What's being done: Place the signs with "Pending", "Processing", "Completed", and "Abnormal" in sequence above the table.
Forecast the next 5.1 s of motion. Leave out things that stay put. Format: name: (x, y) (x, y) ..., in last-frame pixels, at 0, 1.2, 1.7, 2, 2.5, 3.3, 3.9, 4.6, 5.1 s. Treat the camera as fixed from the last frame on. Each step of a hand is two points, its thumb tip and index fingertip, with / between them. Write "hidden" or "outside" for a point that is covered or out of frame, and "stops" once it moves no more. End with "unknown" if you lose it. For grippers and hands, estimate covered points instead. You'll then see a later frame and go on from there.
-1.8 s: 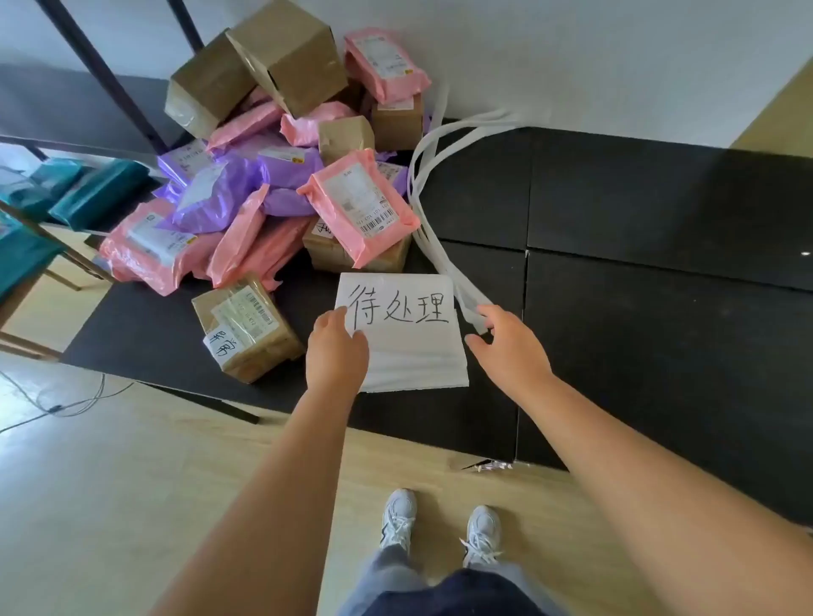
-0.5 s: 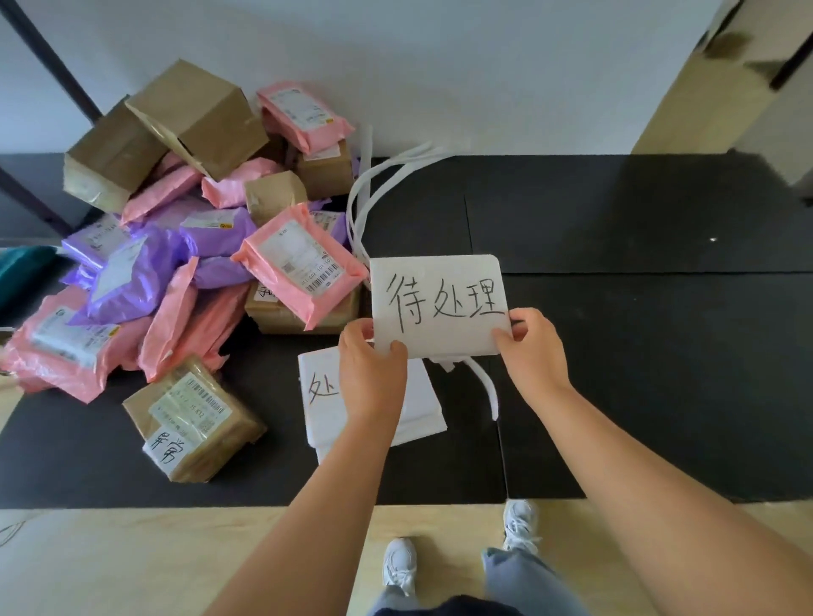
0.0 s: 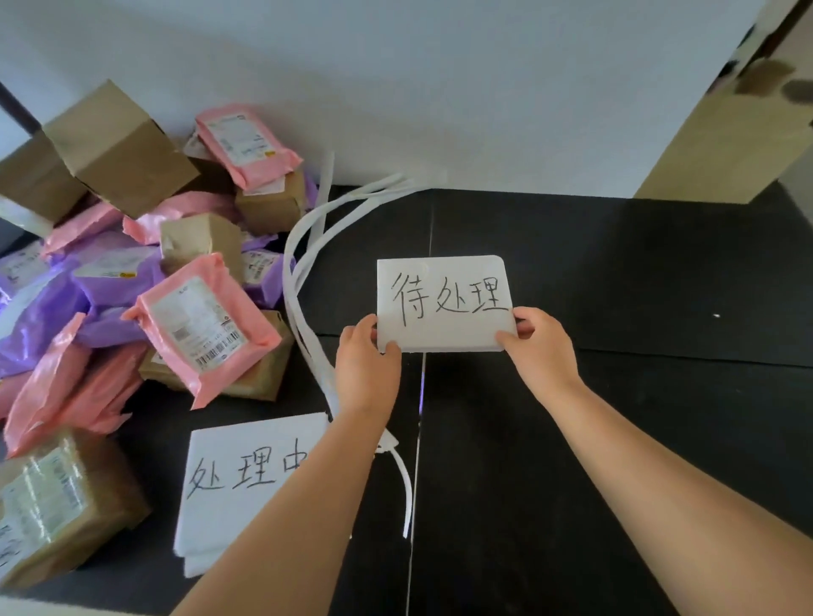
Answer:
white sign 待处理 (Pending): (445, 304) (432, 207) (406, 204) (413, 209) (451, 210) (408, 206) stops
left hand: (387, 336)/(372, 309) (392, 221)/(388, 209) (368, 220)/(365, 208) (373, 221)/(372, 209) (405, 222)/(407, 207) (365, 223)/(364, 213) (366, 229)/(369, 213) (327, 314)/(332, 288) (225, 462)/(233, 427)
right hand: (499, 329)/(508, 308) (463, 228)/(470, 214) (436, 227)/(441, 213) (444, 228)/(451, 213) (474, 234)/(484, 221) (435, 228)/(439, 214) (433, 232)/(443, 206) (402, 297)/(412, 255) (347, 428)/(357, 382)

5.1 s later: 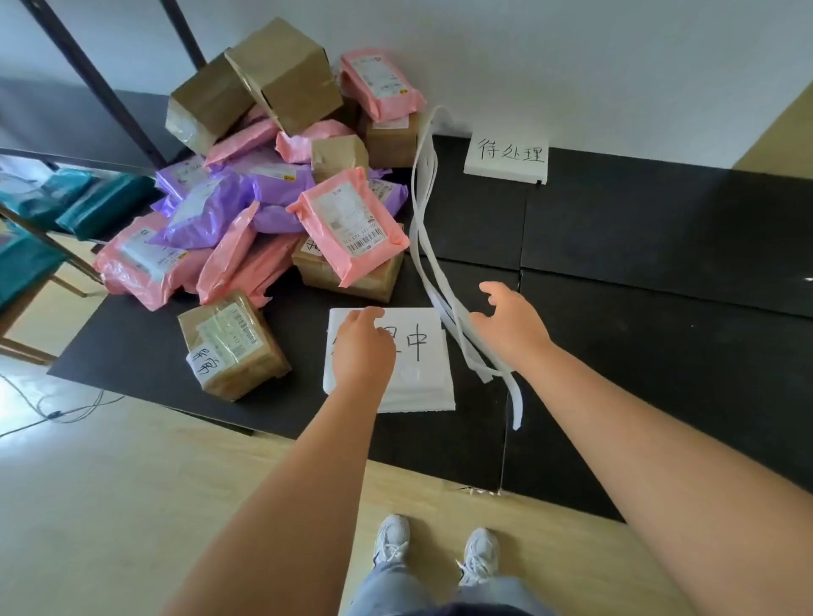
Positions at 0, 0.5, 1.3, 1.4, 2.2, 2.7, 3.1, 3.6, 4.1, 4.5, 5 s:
white sign 处理中 (Processing): (400, 349) (380, 352) (489, 276) (529, 271) (675, 240) (649, 177) (620, 170) stops
left hand: (374, 324)/(376, 302) (329, 382)/(326, 371) (426, 295)/(422, 283) (466, 286)/(461, 273) (642, 253)/(628, 240) (616, 185)/(605, 172) (595, 181)/(580, 169) (590, 186)/(582, 174) (603, 191)/(591, 169) (616, 213)/(607, 194) (583, 318)/(574, 287)
right hand: (477, 307)/(483, 277) (422, 376)/(434, 374) (539, 312)/(555, 296) (578, 307)/(596, 290) (733, 259)/(729, 250) (695, 195)/(700, 185) (662, 192)/(661, 187) (657, 195)/(655, 189) (661, 197)/(672, 178) (688, 204)/(698, 179) (683, 302)/(681, 268)

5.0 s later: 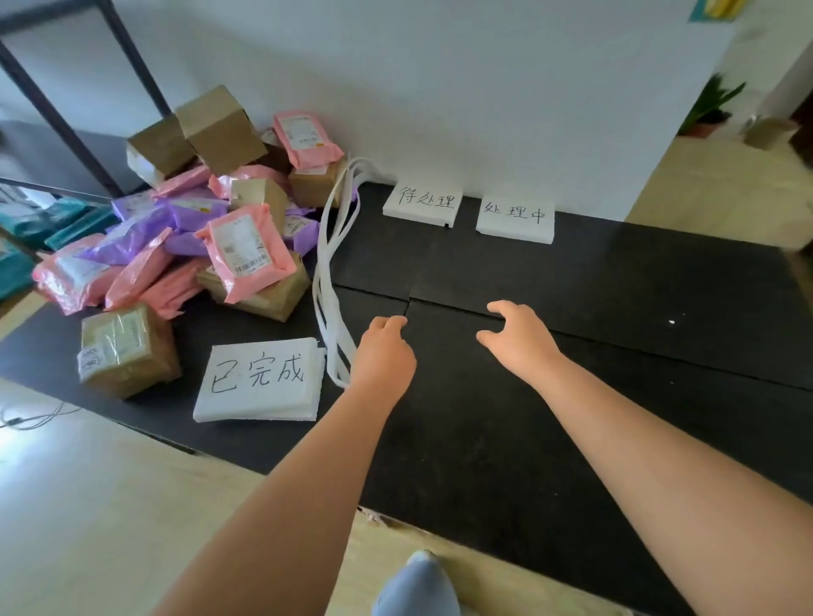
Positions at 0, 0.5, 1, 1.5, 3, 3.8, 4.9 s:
white sign 已完成 (Completed): (260, 377) (260, 377) (266, 382) (264, 348) (664, 294) (621, 233) (614, 237)
left hand: (396, 337)/(399, 311) (245, 403)/(250, 371) (216, 410)/(198, 386) (196, 368)/(178, 345) (598, 299)/(608, 287) (589, 235)/(582, 227) (602, 260)/(592, 236)
right hand: (481, 327)/(491, 298) (325, 395)/(339, 366) (278, 405)/(286, 401) (283, 378)/(291, 372) (736, 329)/(742, 314) (671, 246)/(668, 244) (660, 257)/(677, 243)

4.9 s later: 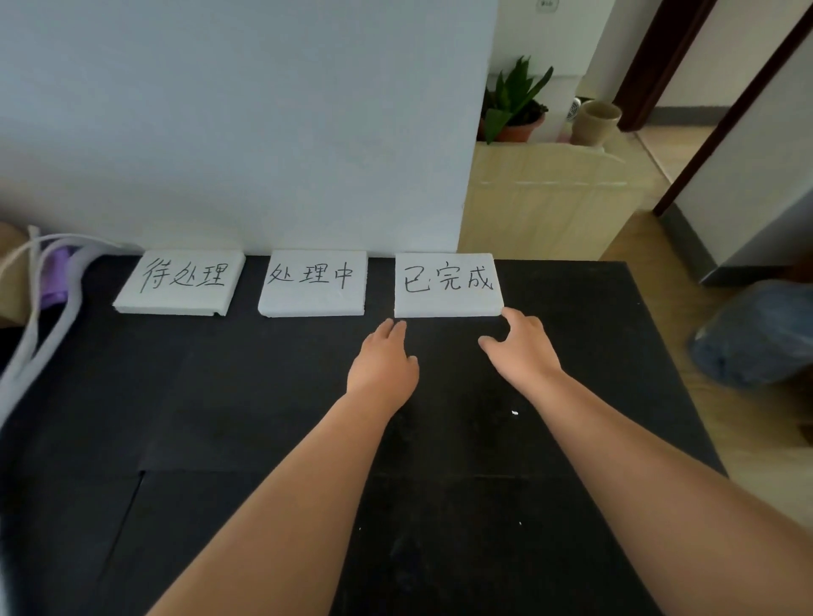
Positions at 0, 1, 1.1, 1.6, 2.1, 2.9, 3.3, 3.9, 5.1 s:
white sign 异常 (Abnormal): outside outside outside outside outside outside outside (539, 565) (599, 281)
left hand: (410, 352)/(397, 313) outside outside outside outside outside outside outside/(424, 583) (564, 306)/(552, 295)
right hand: (484, 334)/(506, 304) outside outside outside outside outside outside outside (659, 313)/(655, 304)

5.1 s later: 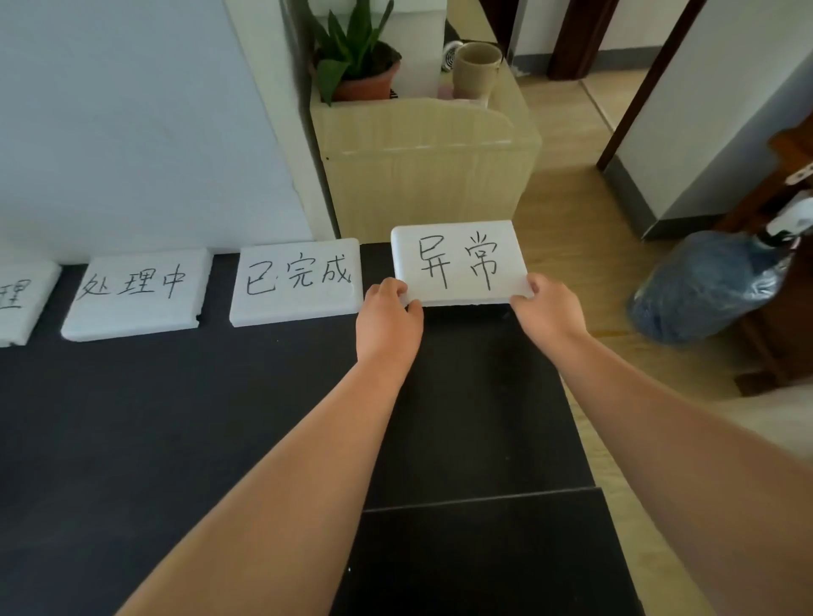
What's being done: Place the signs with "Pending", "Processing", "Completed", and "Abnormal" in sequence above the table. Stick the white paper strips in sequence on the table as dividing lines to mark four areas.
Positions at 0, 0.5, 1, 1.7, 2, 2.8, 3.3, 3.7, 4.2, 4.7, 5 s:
left hand: (411, 299)/(402, 285) (414, 302)/(411, 280) (417, 311)/(406, 277) (284, 547)/(267, 470) outside outside outside outside outside outside outside
right hand: (522, 296)/(524, 284) (512, 300)/(518, 287) (514, 308)/(525, 278) (371, 486)/(388, 408) outside/(207, 584) outside outside outside outside outside outside

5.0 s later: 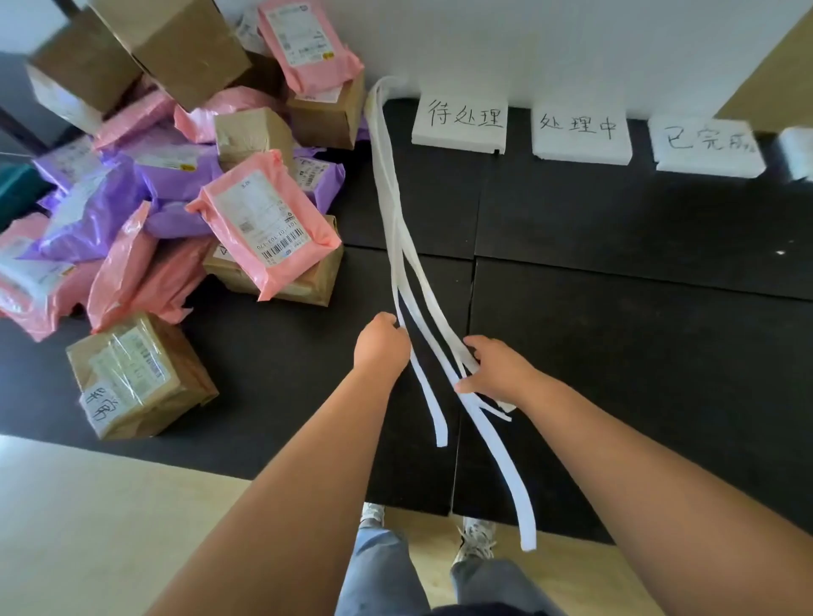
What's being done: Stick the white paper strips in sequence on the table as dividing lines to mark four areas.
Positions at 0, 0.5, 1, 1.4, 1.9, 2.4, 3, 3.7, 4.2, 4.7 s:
bunch of white paper strips: (417, 292) (413, 300) (408, 337) (469, 360) (556, 370) (552, 350) (751, 354) outside outside outside
single white paper strip: hidden hidden hidden hidden hidden hidden (665, 340) (727, 328) (733, 319) (709, 305)
left hand: (397, 326)/(392, 317) (396, 290)/(405, 303) (416, 274)/(391, 282) (430, 317)/(415, 324) (480, 350)/(474, 341) (474, 335)/(501, 281) (594, 331)/(604, 282) (663, 352)/(658, 330) (720, 288)/(702, 307) (657, 270)/(664, 272)
right hand: (458, 388)/(465, 336) (401, 355)/(417, 316) (458, 360)/(436, 357) (545, 374)/(522, 372) (571, 392)/(571, 341) (561, 366)/(546, 347) (751, 372)/(721, 365) (741, 333)/(726, 332) (755, 324)/(729, 290) (768, 350)/(745, 314)

